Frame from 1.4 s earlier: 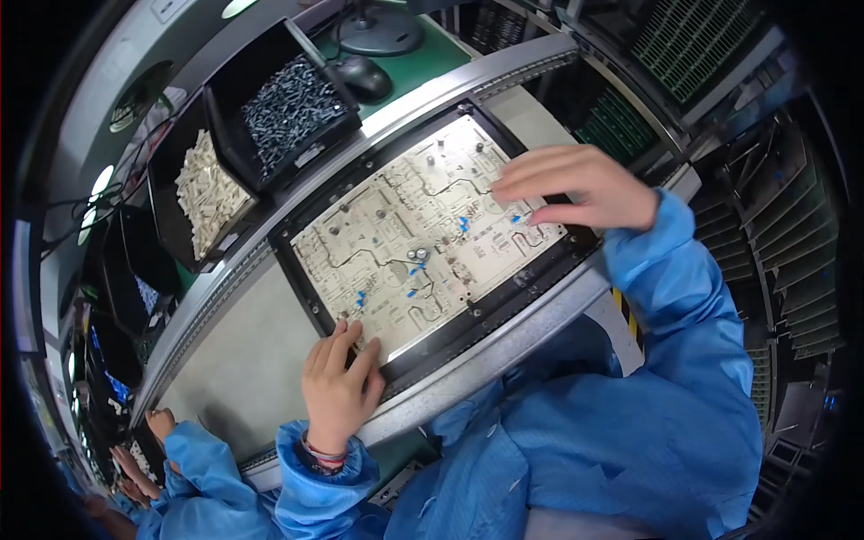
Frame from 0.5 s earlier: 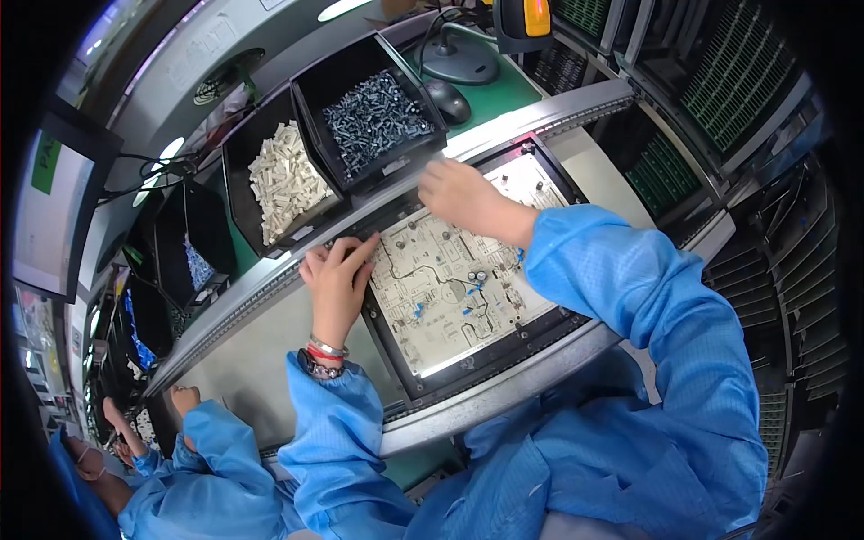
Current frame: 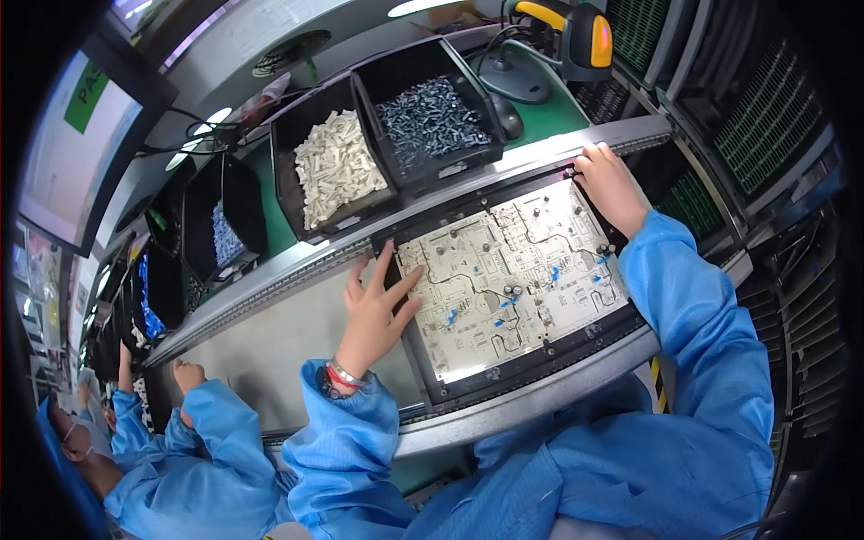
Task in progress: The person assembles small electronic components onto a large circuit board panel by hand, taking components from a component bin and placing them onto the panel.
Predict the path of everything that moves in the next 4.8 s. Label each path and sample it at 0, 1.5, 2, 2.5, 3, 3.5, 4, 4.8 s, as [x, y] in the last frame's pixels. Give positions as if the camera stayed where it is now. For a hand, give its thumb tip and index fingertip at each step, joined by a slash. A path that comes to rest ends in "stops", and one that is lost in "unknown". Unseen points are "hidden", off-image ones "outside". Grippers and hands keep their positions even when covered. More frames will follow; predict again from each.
small dark capacitor: hidden [446, 188] [472, 338] [467, 339] stops
small white connector: hidden [356, 201] [410, 253] [403, 250] [474, 253] [485, 258] [484, 281] hidden
small dark capacitor: hidden hidden hidden hidden hidden hidden [445, 112] [523, 310]
left hand: [414, 301]/[419, 273] [351, 200]/[351, 195] [398, 261]/[407, 248] [396, 259]/[402, 247] [470, 280]/[468, 250] [479, 290]/[483, 258] [477, 285]/[478, 278] [343, 166]/[339, 164]
right hand: [576, 173]/[580, 170] [459, 182]/[448, 178] [487, 336]/[478, 332] [485, 338]/[474, 334] [483, 149]/[462, 132] [468, 139]/[465, 137] [456, 120]/[457, 117] [541, 317]/[533, 310]

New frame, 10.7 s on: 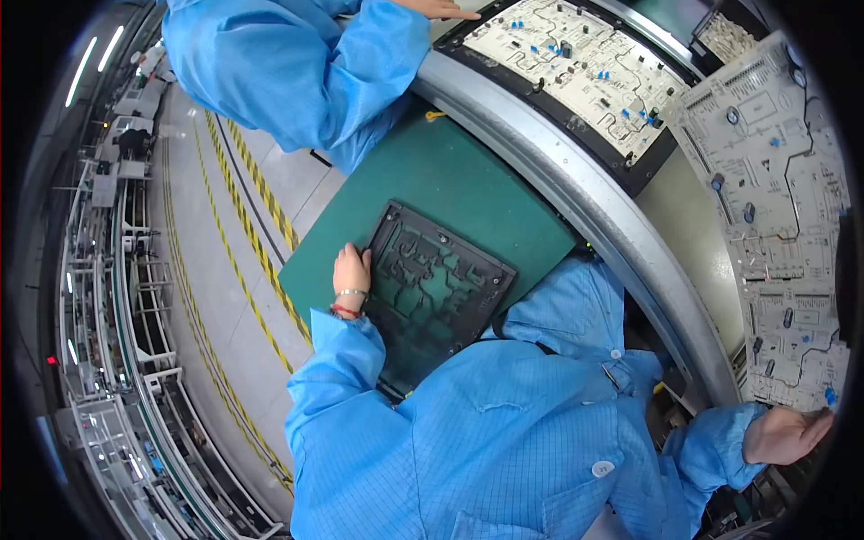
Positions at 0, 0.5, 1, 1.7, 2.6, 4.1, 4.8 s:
cream circuit board panel: [774, 223] [791, 255] [812, 396] [735, 302] [705, 318] [800, 352] [764, 386]
black board carrier frame: [429, 297] [459, 309] [734, 228] [674, 278] [705, 316] hidden [775, 351]
left hand: [367, 250]/[357, 254] [315, 322]/[296, 312] [592, 108]/[623, 118] [600, 254]/[619, 256] [620, 330]/[621, 301] unknown

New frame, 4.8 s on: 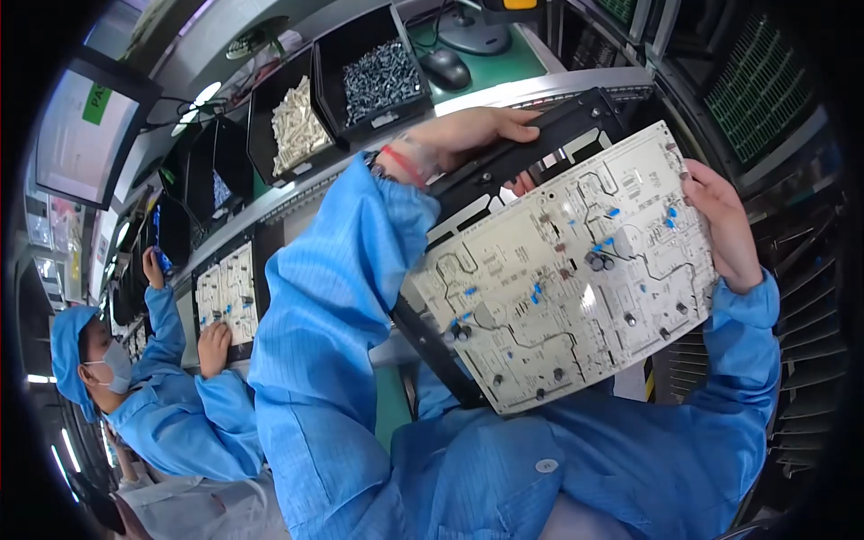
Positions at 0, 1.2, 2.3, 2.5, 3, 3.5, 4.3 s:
cream circuit board panel: [570, 273] [563, 297] [578, 293] [566, 295] [530, 245] [534, 243] [513, 245]
black board carrier frame: [533, 243] [555, 295] [577, 288] [571, 289] [538, 251] [540, 251] [526, 257]
left hand: [535, 135]/[546, 128] [556, 187]/[563, 157] [406, 270]/[365, 239] [437, 316]/[410, 274] [402, 222]/[404, 207] [405, 226]/[399, 205] [418, 256]/[427, 244]
right hand: [687, 180]/[664, 164] [651, 201]/[636, 188] [662, 210]/[654, 203] [661, 204]/[655, 197] [631, 180]/[623, 184] [627, 182]/[625, 184] [600, 210]/[591, 199]

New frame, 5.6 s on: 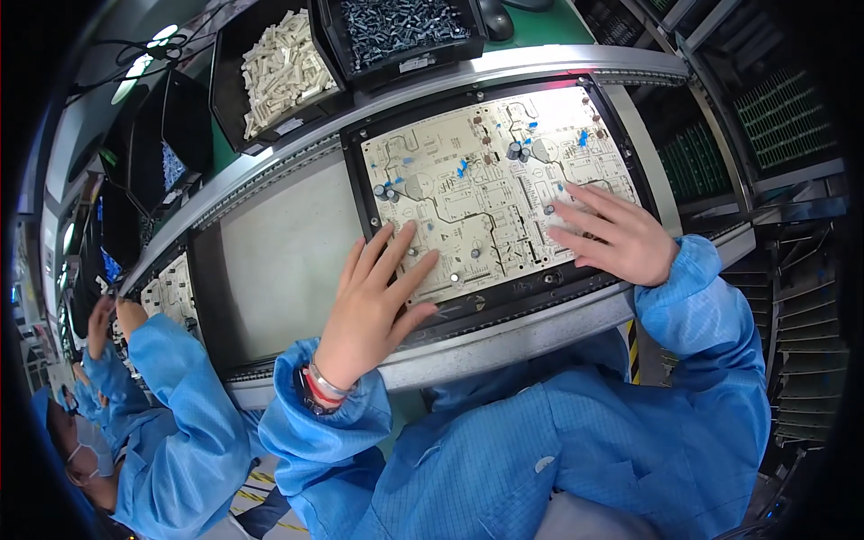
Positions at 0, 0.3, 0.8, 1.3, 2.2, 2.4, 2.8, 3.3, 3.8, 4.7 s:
cream circuit board panel: [499, 186] [491, 177] [512, 283] [581, 134] [583, 167] [582, 169] [585, 174] [601, 173] stops
left hand: [418, 302]/[432, 255] [381, 246]/[390, 210] [296, 214]/[336, 167] [348, 223]/[298, 193] [508, 264]/[514, 213] [506, 275]/[519, 223] [514, 305]/[529, 240] [492, 292]/[512, 242] [442, 149]/[447, 106] [446, 144]/[420, 98]
right hand: [585, 263]/[557, 229] [614, 238]/[589, 188] unknown

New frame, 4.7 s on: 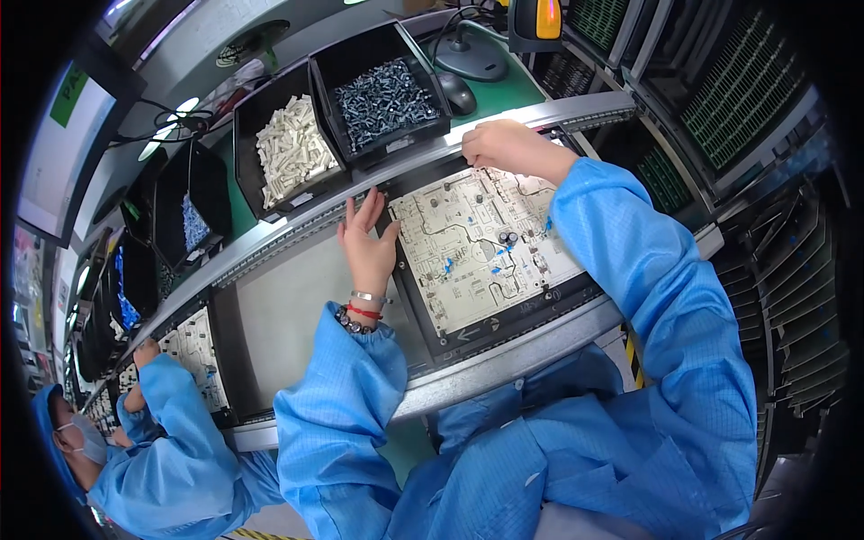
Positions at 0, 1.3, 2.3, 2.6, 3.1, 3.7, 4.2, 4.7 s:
small dark capacitor: hidden hidden hidden [391, 102] [447, 192] [480, 274] stops
left hand: [399, 223]/[378, 188] [528, 206]/[523, 166] [507, 205]/[502, 197] [386, 226]/[369, 218] [353, 183]/[337, 154] [321, 158]/[316, 154] [321, 160]/[319, 153] [315, 162]/[315, 155]
right hand: [480, 164]/[480, 161] [554, 141]/[558, 139] [404, 126]/[394, 125] [406, 110]/[401, 109] [461, 192]/[450, 187] [493, 278]/[468, 263] [491, 278]/[469, 269] [461, 195]/[441, 182]

